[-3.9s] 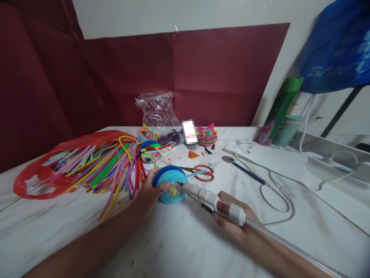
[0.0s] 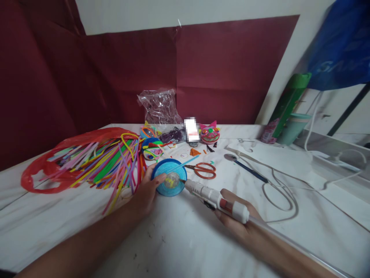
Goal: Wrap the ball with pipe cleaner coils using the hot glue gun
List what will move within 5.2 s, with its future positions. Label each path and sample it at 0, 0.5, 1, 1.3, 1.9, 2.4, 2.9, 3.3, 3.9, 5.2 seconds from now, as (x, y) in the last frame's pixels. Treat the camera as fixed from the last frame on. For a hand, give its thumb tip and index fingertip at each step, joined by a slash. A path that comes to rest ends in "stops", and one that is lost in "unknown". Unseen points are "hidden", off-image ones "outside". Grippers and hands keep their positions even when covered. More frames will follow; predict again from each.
ball wrapped in blue pipe cleaner coils: (169, 178) (168, 176) (166, 176) (165, 175) (169, 180) (174, 180) (175, 185) stops
white hot glue gun: (217, 198) (220, 196) (229, 175) (227, 178) (230, 174) stops
right hand: (216, 207)/(225, 217) (218, 201)/(227, 208) (237, 184)/(234, 182) (241, 177)/(236, 174) (189, 183)/(187, 187) (188, 185)/(191, 191) (188, 189)/(192, 194) (190, 187)/(190, 190) (189, 188)/(192, 192) (188, 190)/(188, 193)

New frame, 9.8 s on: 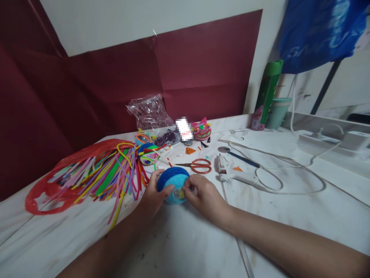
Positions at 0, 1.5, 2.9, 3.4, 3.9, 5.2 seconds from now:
ball wrapped in blue pipe cleaner coils: (173, 185) (171, 182) (164, 179) (163, 177) (161, 178) (165, 181)
white hot glue gun: (222, 166) (222, 166) (222, 166) (223, 167) (222, 156) (200, 186)
left hand: (173, 183)/(165, 172) (173, 184)/(161, 168) (160, 173)/(158, 168) (159, 173)/(158, 167) (158, 174)/(156, 167) (164, 177)/(160, 169)
right hand: (186, 188)/(187, 193) (185, 186)/(188, 191) (225, 153)/(225, 154) (236, 172)/(231, 168) (226, 166)/(222, 168) (206, 197)/(204, 201)

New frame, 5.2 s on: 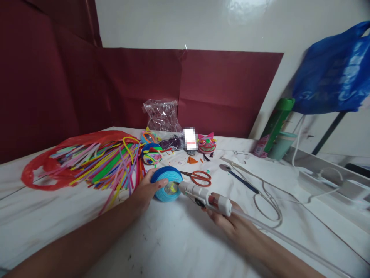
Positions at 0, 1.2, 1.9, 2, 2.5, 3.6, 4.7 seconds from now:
right hand: (209, 208)/(205, 212) (208, 209)/(208, 215) (209, 209)/(211, 216) (209, 209)/(211, 215) (210, 209)/(212, 215) stops

